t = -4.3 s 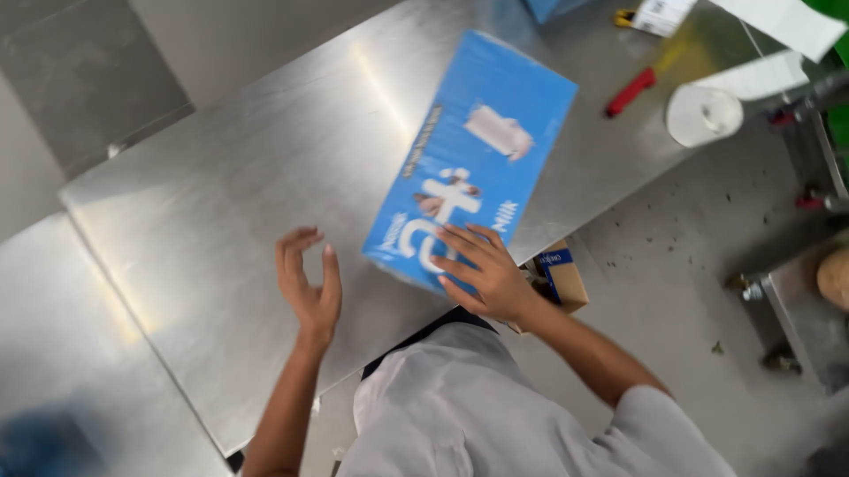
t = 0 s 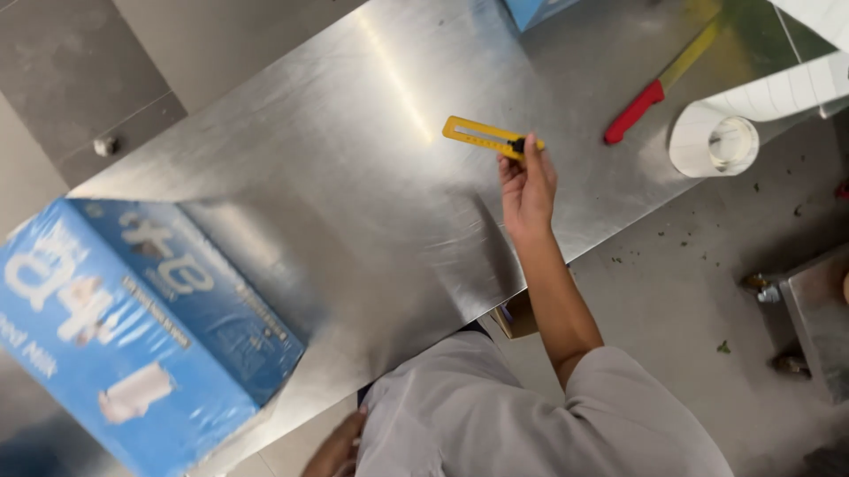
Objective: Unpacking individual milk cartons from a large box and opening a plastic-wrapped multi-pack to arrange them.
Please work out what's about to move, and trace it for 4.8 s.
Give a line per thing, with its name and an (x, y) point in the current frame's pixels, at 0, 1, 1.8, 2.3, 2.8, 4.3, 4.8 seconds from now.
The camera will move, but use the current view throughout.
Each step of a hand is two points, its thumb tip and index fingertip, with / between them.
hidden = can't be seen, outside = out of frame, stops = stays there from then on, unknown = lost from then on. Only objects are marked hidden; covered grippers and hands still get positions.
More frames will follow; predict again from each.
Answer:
blue Nestle a+ milk box: (139, 331) (157, 349) (129, 339) (119, 343) (110, 347) (128, 343) (111, 333)
yellow utility knife: (491, 138) (249, 302) (297, 275) (157, 234) (146, 244) (304, 386) (320, 359)
clear plastic wrap: (139, 331) (163, 343) (135, 333) (134, 332) (127, 334) (154, 319) (162, 302)
left hand: (347, 438)/(356, 429) (193, 475)/(168, 460) (137, 469)/(124, 444) (128, 468)/(111, 447) (118, 471)/(108, 450) (186, 437)/(176, 430) (239, 376)/(243, 376)
right hand: (538, 140)/(529, 142) (269, 314)/(253, 315) (309, 276)/(296, 283) (157, 235)/(161, 237) (147, 242)/(156, 253) (305, 391)/(305, 385) (324, 375)/(331, 351)

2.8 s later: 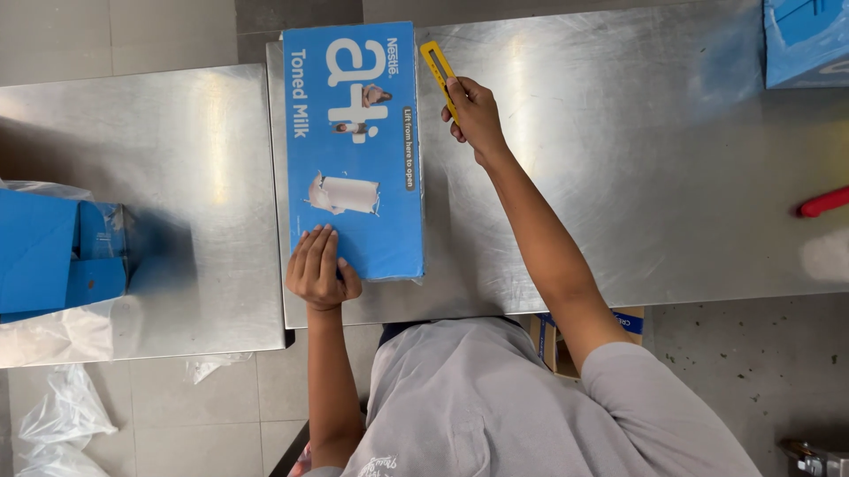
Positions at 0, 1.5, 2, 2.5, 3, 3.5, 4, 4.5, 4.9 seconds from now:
blue Nestle a+ milk box: (353, 152) (397, 151) (398, 134) stops
yellow utility knife: (442, 80) (500, 270) (505, 259) (479, 241) (480, 240) (477, 239) (475, 241) (473, 263) (450, 279)
clear plastic wrap: (353, 152) (392, 150) (385, 143) (373, 138) (374, 136) (374, 139) (374, 140) (381, 142) (387, 144)
left hand: (336, 252)/(333, 231) (412, 253)/(412, 242) (449, 233)/(446, 236) (434, 219)/(433, 223) (435, 220)/(432, 226) (433, 221)/(432, 227) (431, 223)/(428, 234) (436, 226)/(431, 238) (434, 227)/(430, 242)
right hand: (449, 78)/(436, 93) (509, 273)/(492, 272) (506, 273)/(514, 259) (480, 254)/(488, 238) (482, 252)/(489, 237) (481, 253)/(488, 237) (480, 255)/(486, 241) (478, 277)/(475, 273) (454, 286)/(456, 287)

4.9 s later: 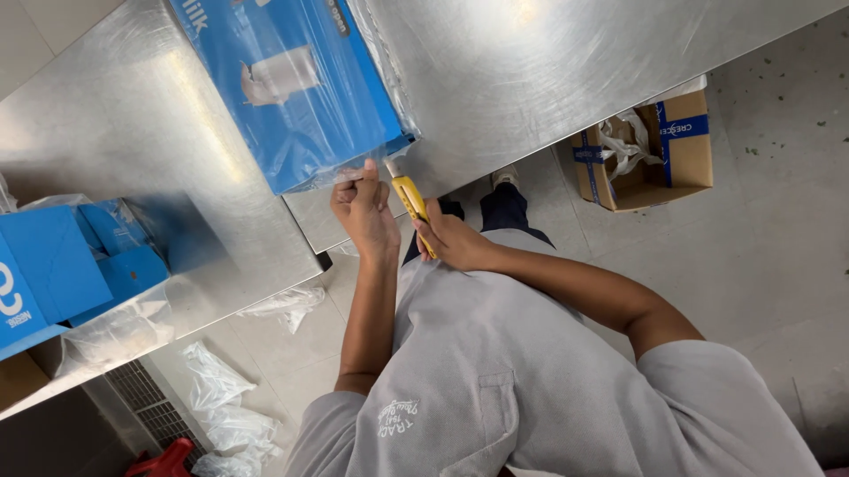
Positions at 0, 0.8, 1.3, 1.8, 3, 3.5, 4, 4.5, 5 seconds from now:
yellow utility knife: (414, 212) (442, 213) (450, 205) (462, 203) (459, 206) (482, 200) (462, 203) (463, 220) (530, 181)
clear plastic wrap: (300, 77) (334, 67) (362, 64) (377, 62) (384, 65) (386, 64) (379, 68) (370, 69) (305, 68)
left hand: (368, 164)/(368, 183) (401, 166)/(398, 185) (420, 162)/(417, 179) (425, 163)/(422, 175) (427, 162)/(422, 177) (425, 161)/(419, 177) (425, 165)/(419, 179) (409, 164)/(401, 183) (243, 164)/(259, 181)
right hand: (417, 219)/(425, 218) (448, 225)/(451, 227) (461, 221)/(460, 223) (468, 220)/(467, 227) (473, 219)/(471, 233) (487, 208)/(481, 222) (470, 214)/(466, 229) (476, 231)/(477, 240) (532, 188)/(520, 194)

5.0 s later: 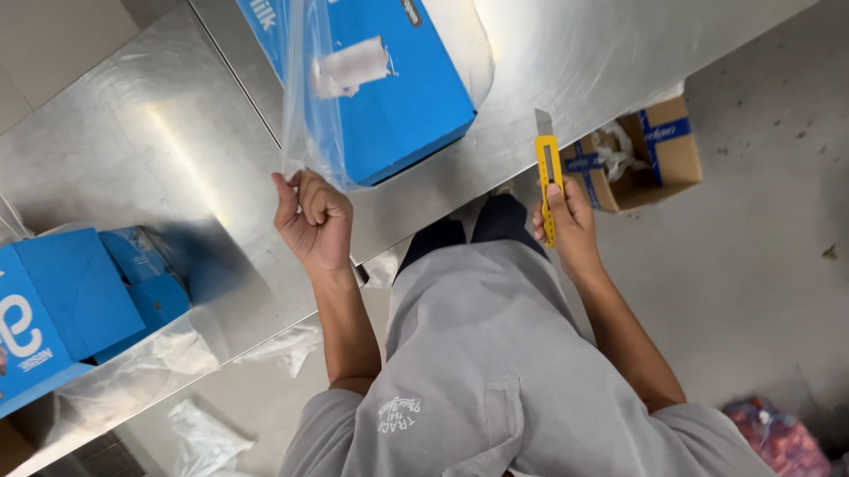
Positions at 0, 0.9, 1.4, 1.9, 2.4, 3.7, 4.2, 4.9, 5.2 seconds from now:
blue Nestle a+ milk box: (356, 56) (276, 58) (319, 78) (299, 84) (250, 144) (250, 144) (235, 136) (278, 143) (278, 143)
yellow utility knife: (548, 179) outside outside outside (492, 131) (481, 139) (405, 55) (449, 95) (484, 186)
clear plastic wrap: (325, 80) (279, 80) (323, 94) (305, 96) (249, 168) (268, 149) (240, 128) (266, 104) (278, 123)
left hand: (270, 176)/(285, 193) (416, 156)/(391, 147) (438, 136)/(407, 115) (330, 214)/(296, 205) (384, 200)/(367, 200) (415, 224)/(419, 220) (349, 171)/(336, 155) (344, 138)/(350, 124) (276, 109)/(287, 92)
right hand: (551, 186)/(539, 192) outside outside outside (505, 135)/(488, 129) (495, 150)/(488, 130) (420, 51)/(405, 67) (459, 90)/(454, 112) (498, 182)/(487, 193)

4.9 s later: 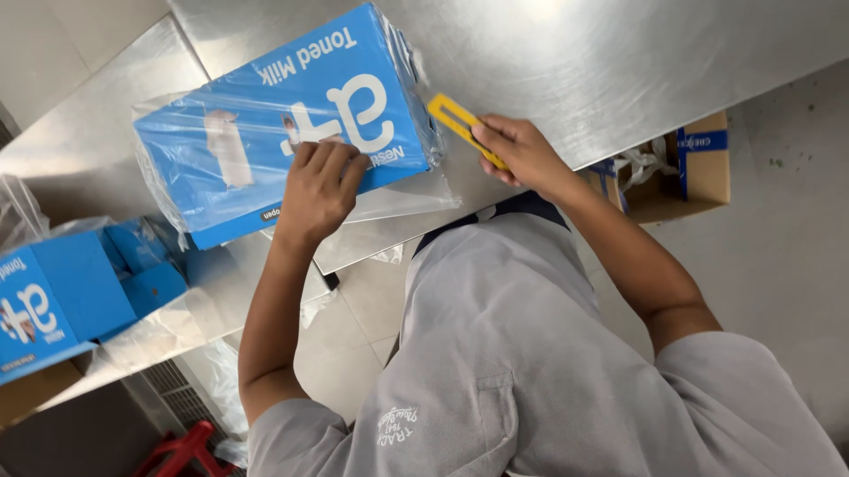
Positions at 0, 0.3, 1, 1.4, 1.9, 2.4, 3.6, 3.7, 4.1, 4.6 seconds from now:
blue Nestle a+ milk box: (285, 130) (285, 130) (285, 130) (285, 130) (285, 130) (285, 130) (295, 144) (291, 145) (275, 138) (260, 132)
yellow utility knife: (467, 129) (497, 218) (505, 193) (495, 197) (486, 201) (489, 203) (512, 188) (512, 187) (494, 168) (517, 157)
clear plastic wrap: (285, 133) (298, 144) (344, 148) (369, 150) (369, 165) (366, 174) (351, 241) stops
left hand: (358, 171)/(364, 158) (295, 136)/(306, 121) unknown
right hand: (478, 126)/(472, 145) (511, 216)/(499, 224) (518, 210)/(520, 198) (507, 213)/(508, 194) (497, 216)/(501, 194) (498, 219)/(500, 199) (517, 205)/(526, 191) (517, 205)/(527, 190) (497, 186)/(492, 182) (521, 159)/(511, 161)

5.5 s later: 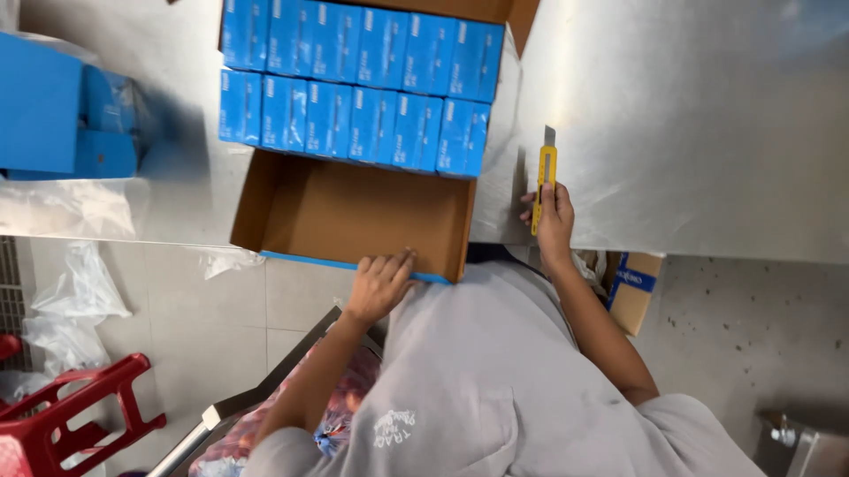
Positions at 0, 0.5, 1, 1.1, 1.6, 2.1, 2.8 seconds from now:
blue Nestle a+ milk box: (358, 99) (378, 102) (432, 76) (430, 75) (427, 57) (346, 32) (373, 34)
yellow utility knife: (545, 183) (558, 173) (556, 150) (552, 153) (596, 82) outside (505, 241)
clear plastic wrap: (501, 146) (501, 146) (501, 146) (501, 146) outside (375, 158) (410, 190)
left hand: (419, 282)/(411, 256) (424, 290)/(410, 276) (296, 21)/outside outside outside (274, 131)/(274, 123) (304, 193)/(278, 167)
right hand: (550, 185)/(537, 185) (562, 180)/(548, 170) (557, 155)/(554, 141) (558, 155)/(559, 141) (569, 90)/(568, 82) outside (506, 255)/(500, 227)

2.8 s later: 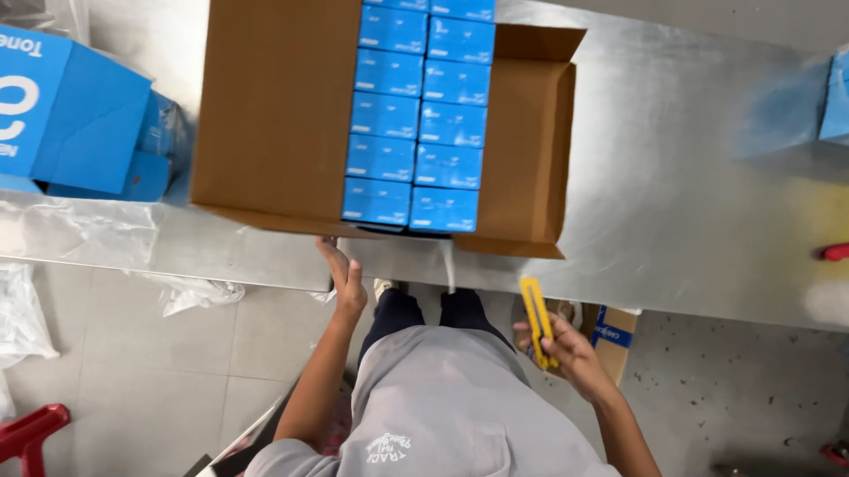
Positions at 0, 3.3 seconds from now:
left hand: (353, 260)/(325, 230) (526, 341)/(526, 337)
right hand: (540, 337)/(531, 308) outside

